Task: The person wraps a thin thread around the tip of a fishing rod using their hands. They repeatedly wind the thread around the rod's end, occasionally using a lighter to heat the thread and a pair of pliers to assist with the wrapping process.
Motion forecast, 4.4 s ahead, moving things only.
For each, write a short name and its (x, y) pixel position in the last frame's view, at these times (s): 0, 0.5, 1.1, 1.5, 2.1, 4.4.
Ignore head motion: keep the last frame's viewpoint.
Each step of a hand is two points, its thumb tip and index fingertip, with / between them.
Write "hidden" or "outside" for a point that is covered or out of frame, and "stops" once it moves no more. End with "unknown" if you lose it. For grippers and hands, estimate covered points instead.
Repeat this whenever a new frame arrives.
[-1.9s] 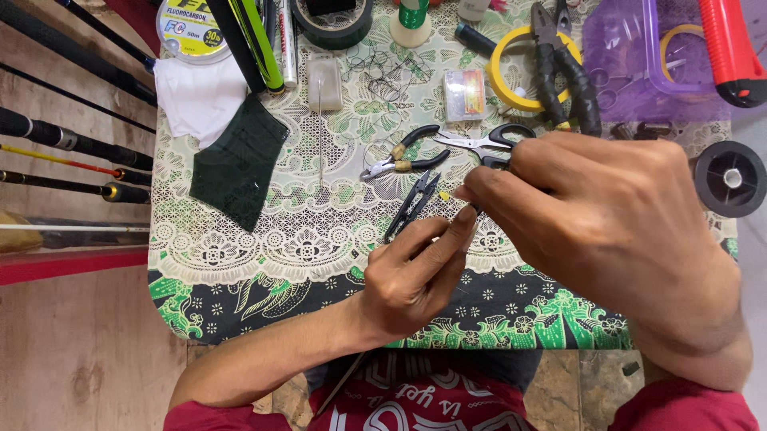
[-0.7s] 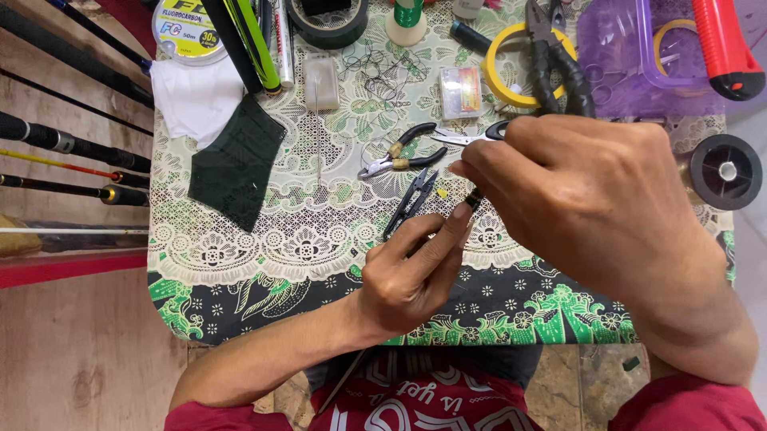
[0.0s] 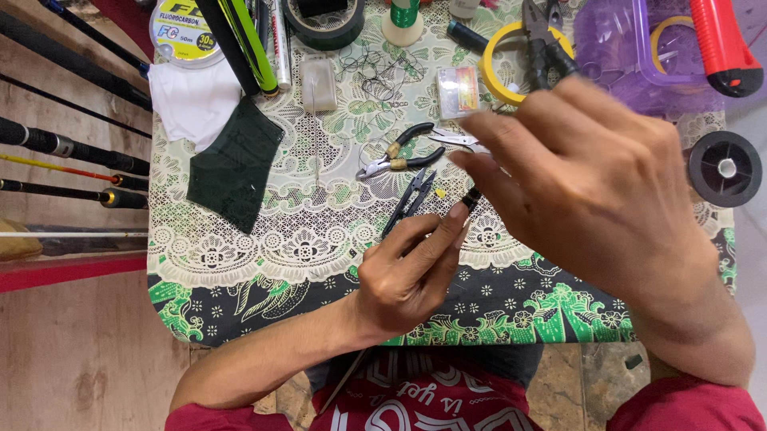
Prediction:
black telescopic fishing rod: (411, 283) (420, 279) (423, 272) (426, 267) (430, 264) (430, 271)
left hand: (457, 236)/(460, 210) (461, 238)/(458, 210) (466, 234)/(460, 205) (470, 239)/(462, 204) (468, 237)/(469, 186) (463, 221)/(474, 252)
right hand: (450, 148)/(474, 123) (494, 245)/(496, 201) (517, 243)/(513, 243) (522, 230)/(520, 233) (535, 221)/(531, 227) (593, 352)/(548, 337)

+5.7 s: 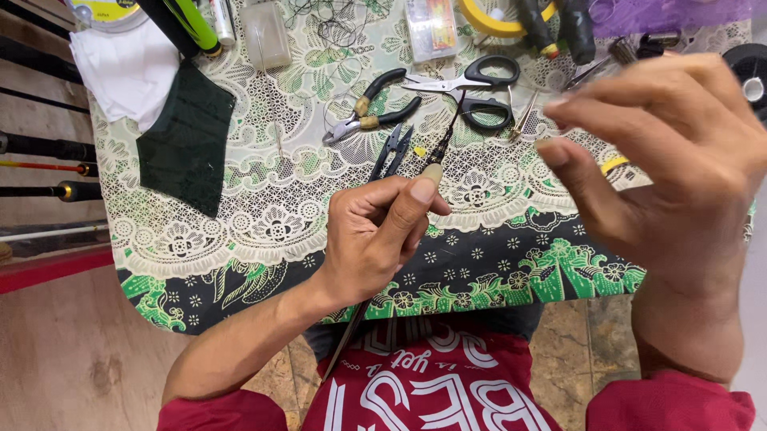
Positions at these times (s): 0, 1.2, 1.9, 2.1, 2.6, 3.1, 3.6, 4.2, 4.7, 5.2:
black telescopic fishing rod: (388, 256) (378, 269) (384, 263) (390, 256) (394, 261) (394, 258) (399, 258) (406, 261) (397, 260) (388, 264)
left hand: (427, 187)/(445, 222) (425, 185)/(445, 224) (413, 207)/(424, 205) (452, 226)/(421, 207) (447, 215)/(437, 220) (452, 221)/(423, 202) (448, 221)/(449, 196) (447, 216)/(467, 205) (411, 192)/(464, 208) (432, 191)/(457, 216)
right hand: (542, 133)/(554, 112) (473, 200)/(467, 200) (494, 202)/(491, 204) (496, 200)/(492, 205) (502, 196)/(498, 202) (501, 196)/(499, 202) (502, 195)/(499, 201) (498, 197)/(496, 200) (496, 201)/(495, 202) (481, 202)/(478, 180)

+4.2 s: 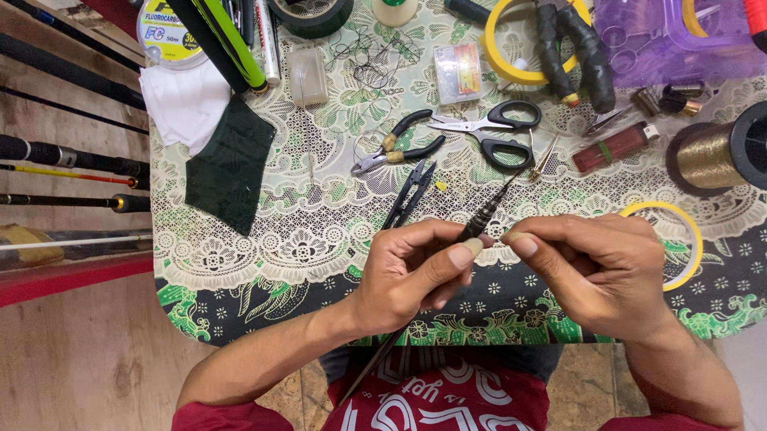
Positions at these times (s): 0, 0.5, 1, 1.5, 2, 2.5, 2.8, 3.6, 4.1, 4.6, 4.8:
black telescopic fishing rod: (424, 292) (416, 291) (407, 294) (405, 291) (402, 301) (403, 295) (405, 296) (401, 299) (403, 307) (406, 312) (407, 320)
red lighter: (614, 148) (614, 148) (614, 148) (614, 148) (614, 148) (614, 148) (614, 148) (607, 152) (639, 180) (633, 346) (532, 347)
left hand: (465, 252)/(485, 243) (432, 229)/(482, 245) (452, 230)/(475, 253) (452, 229)/(473, 253) (449, 224)/(471, 244) (449, 228)/(471, 253) (449, 228)/(471, 254) (448, 230)/(471, 254) (449, 238)/(472, 264) (450, 238)/(475, 267) (456, 244)/(480, 270)
right hand: (515, 238)/(513, 240) (513, 241)/(512, 242) (498, 241)/(496, 221) (515, 206)/(521, 215) (469, 222)/(513, 224) (552, 213)/(579, 205) (587, 215)/(579, 196) (605, 187)/(589, 142) (612, 189)/(629, 173) (657, 360)/(669, 316) (546, 354)/(527, 320)

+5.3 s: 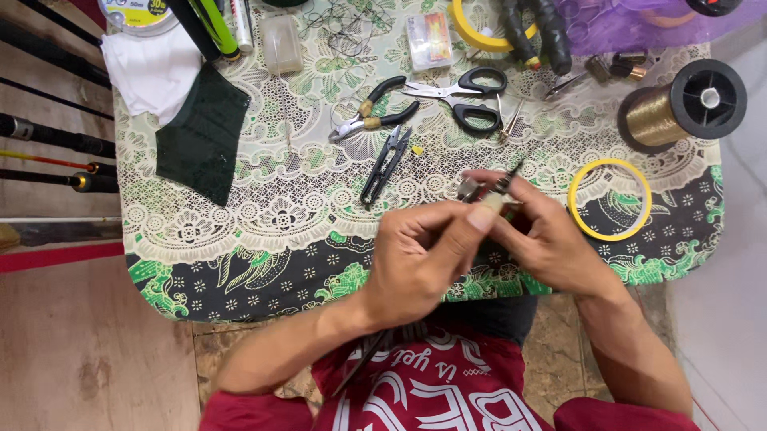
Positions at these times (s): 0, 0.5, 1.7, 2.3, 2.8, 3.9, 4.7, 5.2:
black telescopic fishing rod: (425, 281) (445, 326) (438, 335) (369, 285) (340, 273) (367, 240) (372, 229) (373, 235)
red lighter: (489, 198) (521, 157) (483, 178) (493, 289) (641, 165) (564, 130) stops
left hand: (487, 213)/(500, 234) (521, 282)/(519, 288) (517, 287)/(510, 302) (424, 212)/(440, 227) (379, 177)/(406, 201) (409, 145)/(437, 181) (404, 151)/(438, 188) (410, 161)/(441, 197)
right hand: (485, 215)/(466, 176) (494, 158)/(498, 127) (465, 172)/(467, 166) (463, 293)/(453, 275) (605, 188)/(612, 141) (463, 173)/(454, 172) (473, 176)/(470, 182) (472, 178)/(469, 184)

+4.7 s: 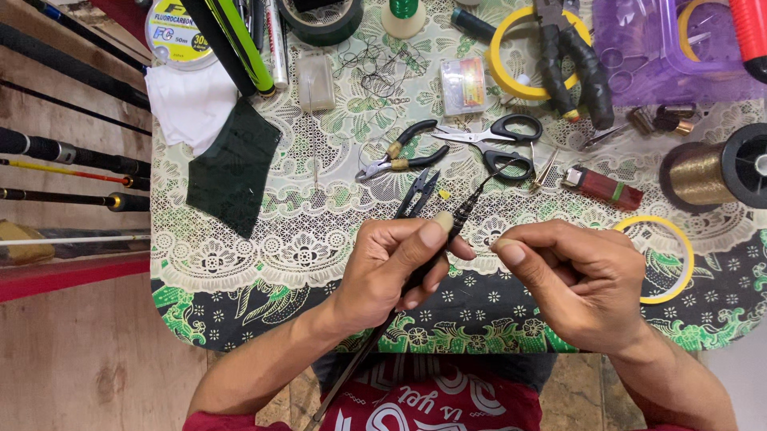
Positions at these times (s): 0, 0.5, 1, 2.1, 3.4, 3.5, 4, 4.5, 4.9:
black telescopic fishing rod: (399, 300) (400, 305) (395, 305) (386, 319) (394, 317) (391, 318) (375, 314) (360, 309) (334, 342)
left hand: (438, 225)/(471, 259) (443, 234)/(472, 268) (442, 232)/(466, 263) (439, 232)/(466, 263) (445, 247)/(470, 264) (442, 244)/(465, 266) (417, 224)/(446, 250) (382, 213)/(415, 240) (360, 227)/(400, 254)
right hand: (507, 246)/(503, 250) (506, 247)/(502, 251) (499, 239)/(500, 241) (528, 213)/(536, 224) (559, 260)/(562, 255) (563, 263)/(566, 261) (645, 221)/(632, 227) (695, 171)/(718, 228) (696, 155)/(706, 194)

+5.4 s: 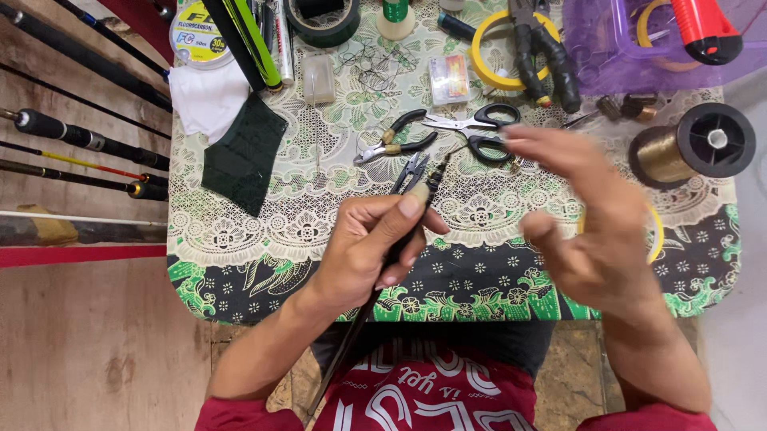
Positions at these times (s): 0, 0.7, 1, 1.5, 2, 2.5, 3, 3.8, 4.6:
black telescopic fishing rod: (376, 292) (384, 259) (379, 248) (375, 248) (373, 248) (364, 248) (365, 246) (376, 248) (380, 252)
left hand: (416, 199)/(443, 233) (425, 173)/(453, 210) (419, 171)/(447, 208) (416, 171)/(442, 204) (413, 172)/(441, 208) (402, 164)/(441, 204) (419, 202)/(394, 190) (426, 205)/(409, 200) (429, 213)/(427, 201)
right hand: (533, 219)/(517, 145) (499, 190)/(495, 201) (507, 201)/(506, 205) (512, 215)/(513, 217) (508, 208)/(509, 212) (517, 207)/(513, 206) (511, 201)/(517, 196) (510, 199)/(512, 196) (503, 201)/(508, 199)

